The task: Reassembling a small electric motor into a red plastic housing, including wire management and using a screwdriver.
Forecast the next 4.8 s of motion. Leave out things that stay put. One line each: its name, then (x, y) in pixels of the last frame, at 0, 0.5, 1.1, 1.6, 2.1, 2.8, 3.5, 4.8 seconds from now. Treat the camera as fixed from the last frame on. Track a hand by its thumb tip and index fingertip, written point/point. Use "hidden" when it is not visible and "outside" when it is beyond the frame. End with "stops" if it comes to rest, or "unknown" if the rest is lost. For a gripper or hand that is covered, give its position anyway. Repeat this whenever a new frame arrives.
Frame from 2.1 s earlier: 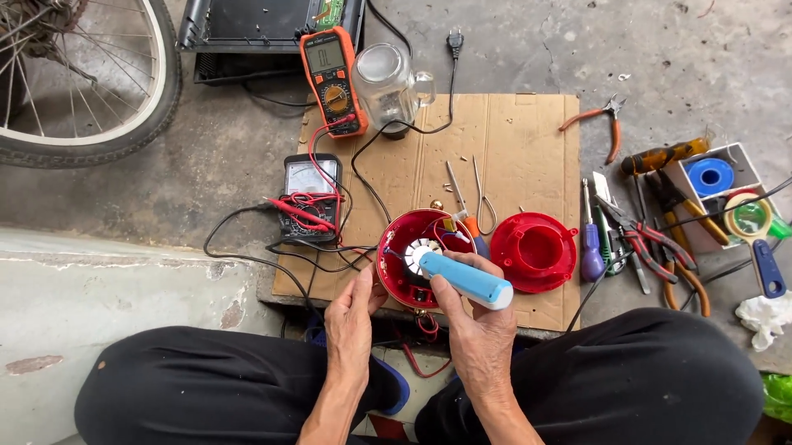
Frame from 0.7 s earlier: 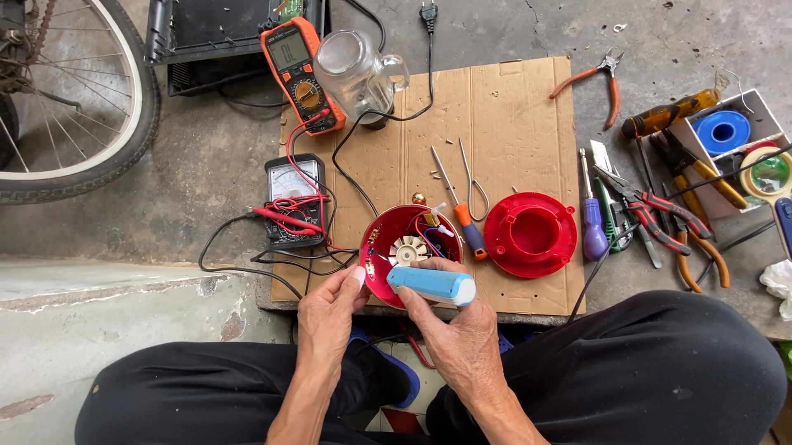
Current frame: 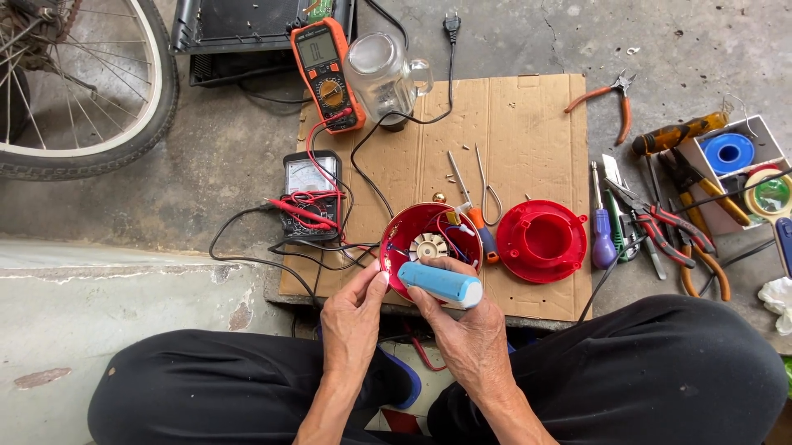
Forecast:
light blue lighter: (439, 283) (443, 291) (440, 286) (467, 267) (493, 260) (516, 255) (515, 244) (483, 255)
left hand: (385, 280)/(380, 264) (384, 283)/(379, 268) (382, 281)/(378, 268) (380, 277)/(380, 268) (374, 270)/(373, 252) (377, 270)/(389, 251) (406, 282)/(382, 259) (383, 262)/(381, 243)
right hand: (411, 300)/(428, 264) (423, 291)/(442, 256) (415, 295)/(432, 259) (419, 289)/(438, 255) (425, 286)/(444, 254) (435, 283)/(451, 254) (438, 280)/(453, 250) (429, 286)/(450, 252)

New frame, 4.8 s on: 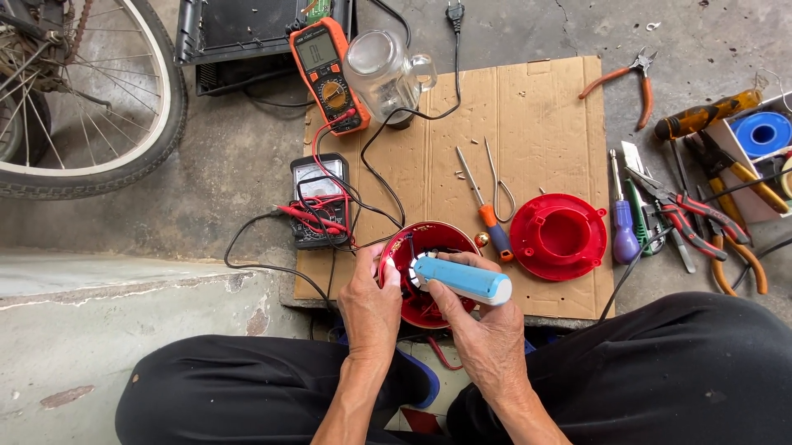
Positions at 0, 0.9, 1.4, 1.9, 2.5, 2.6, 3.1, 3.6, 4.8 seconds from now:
light blue lighter: (463, 279) (458, 284) (478, 271) (539, 315) (509, 253) (513, 201) (545, 134) stops
left hand: (387, 267)/(384, 248) (388, 267)/(384, 245) (383, 262)/(382, 247) (389, 265)/(385, 248) (395, 250)/(397, 238) (393, 249)/(397, 238) (395, 257)/(398, 248) (394, 264)/(392, 255) (390, 261)/(384, 260)
right hand: (431, 293)/(452, 257) (428, 297)/(448, 260) (453, 286)/(478, 242) (555, 304)/(549, 290) (491, 214)/(494, 246) (493, 187)/(510, 221) (425, 238)/(433, 225) (430, 231)/(445, 211) (464, 199)/(469, 195)

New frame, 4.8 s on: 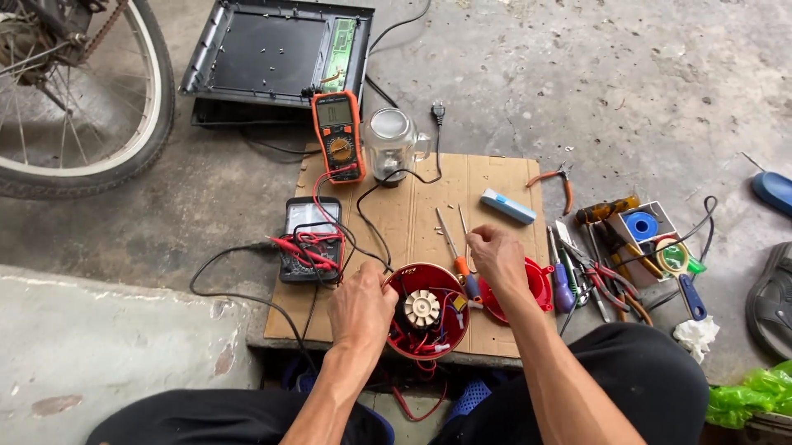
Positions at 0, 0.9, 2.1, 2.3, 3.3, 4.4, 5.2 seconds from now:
red motor housing with fan: (426, 310) (427, 297) (422, 274) (420, 273) (425, 282) (420, 294) (429, 292)
bent metal rod: (465, 230) (472, 282) (400, 312) (399, 312) (391, 292) hidden (390, 291)
left hand: (387, 288)/(380, 287) (386, 291)/(385, 283) (403, 307)/(396, 295) (400, 306)/(395, 296) (399, 306)/(388, 298) (386, 288)/(383, 293) (389, 289)/(385, 291)
right hand: (461, 240)/(459, 239) (476, 254)/(466, 246) (433, 321)/(418, 312) (430, 320)/(417, 310) (418, 306)/(422, 300) (422, 280)/(414, 287) (420, 316)/(406, 301)

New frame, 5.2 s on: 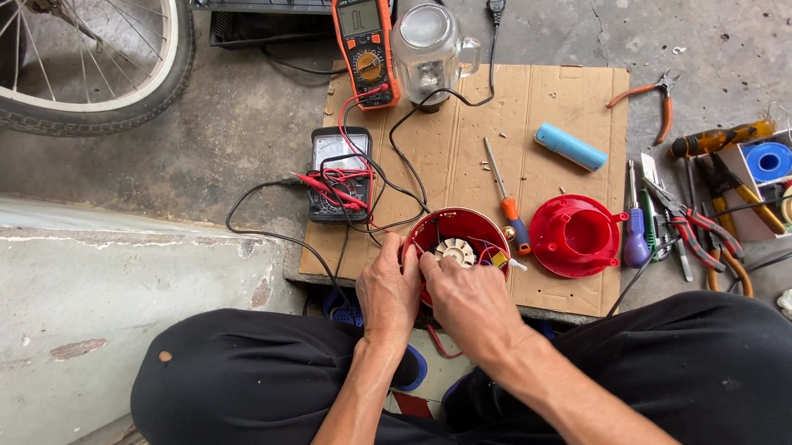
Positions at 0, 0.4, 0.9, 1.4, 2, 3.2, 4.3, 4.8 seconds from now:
bent metal rod: (418, 248) (419, 246) (423, 239) (428, 244) (432, 232) (459, 222) stops
left hand: (412, 250)/(408, 252) (413, 247)/(408, 254) (412, 244)/(405, 247) (415, 244)/(409, 243) (418, 238)/(409, 240) (433, 224)/(419, 223) (434, 224)/(440, 219) (429, 215)/(439, 216)
right hand: (446, 280)/(432, 263) (456, 260)/(447, 257) (459, 233)/(459, 238) (447, 255)/(450, 249) (452, 247)/(452, 248) (483, 224)/(471, 218) (489, 228)/(475, 221) (479, 231)/(469, 219)

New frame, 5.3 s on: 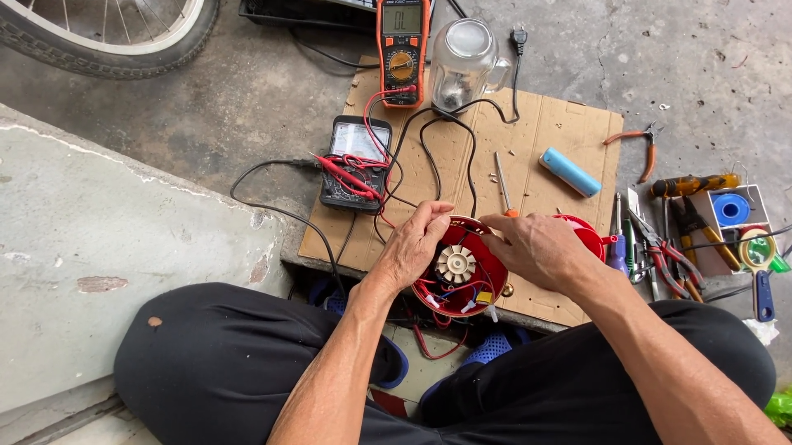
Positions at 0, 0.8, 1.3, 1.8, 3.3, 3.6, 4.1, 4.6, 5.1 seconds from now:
red motor housing with fan: (459, 267) (462, 273) (471, 254) (474, 243) (462, 266) (466, 279) (454, 272) stops
bent metal rod: (484, 227) (496, 228) (500, 208) (499, 193) (497, 215) (513, 250) (504, 295) (505, 301) (496, 305)
left hand: (448, 218)/(453, 214) (448, 233)/(449, 226) (455, 218)/(457, 204) (445, 192)/(451, 186) (437, 233)/(464, 217) (449, 255)/(475, 233) (444, 308)/(454, 282) (441, 311)/(452, 285) (449, 317)/(449, 299)
right hand: (491, 239)/(482, 230) (503, 247)/(502, 243) (508, 222)/(508, 213) (504, 205)/(508, 198) (498, 230)/(502, 216) (505, 277)/(512, 252) (489, 305)/(498, 277) (488, 309)/(497, 281) (483, 313)/(490, 286)

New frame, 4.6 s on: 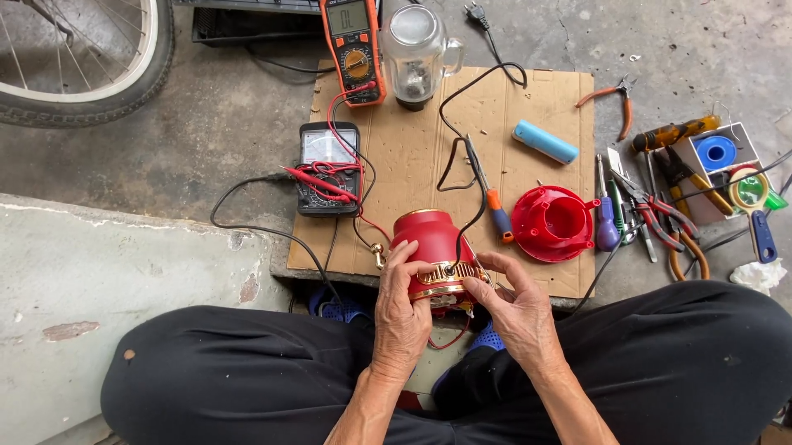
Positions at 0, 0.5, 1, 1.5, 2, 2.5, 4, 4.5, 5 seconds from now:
red motor housing with fan: (434, 258) (433, 258) (432, 257) (432, 257) (433, 264) (439, 254) (457, 221) (451, 222) (448, 227)
bent metal rod: (485, 277) (478, 282) (480, 282) (479, 282) (470, 241) (465, 198) (479, 167) (474, 167) (472, 170)
left hand: (425, 296)/(429, 269) (434, 300)/(429, 283) (437, 300)/(429, 284) (437, 298)/(429, 276) (412, 255)/(415, 233) (415, 220)/(424, 207) (420, 178)/(433, 182) (415, 180)/(430, 178) (411, 189)/(422, 194)
right hand: (469, 287)/(476, 258) (466, 292)/(471, 264) (465, 293)/(469, 266) (466, 293)/(469, 266) (468, 263)/(465, 247) (464, 217)/(461, 212) (476, 179)/(474, 184) (468, 180)/(468, 184) (465, 184)/(465, 187)

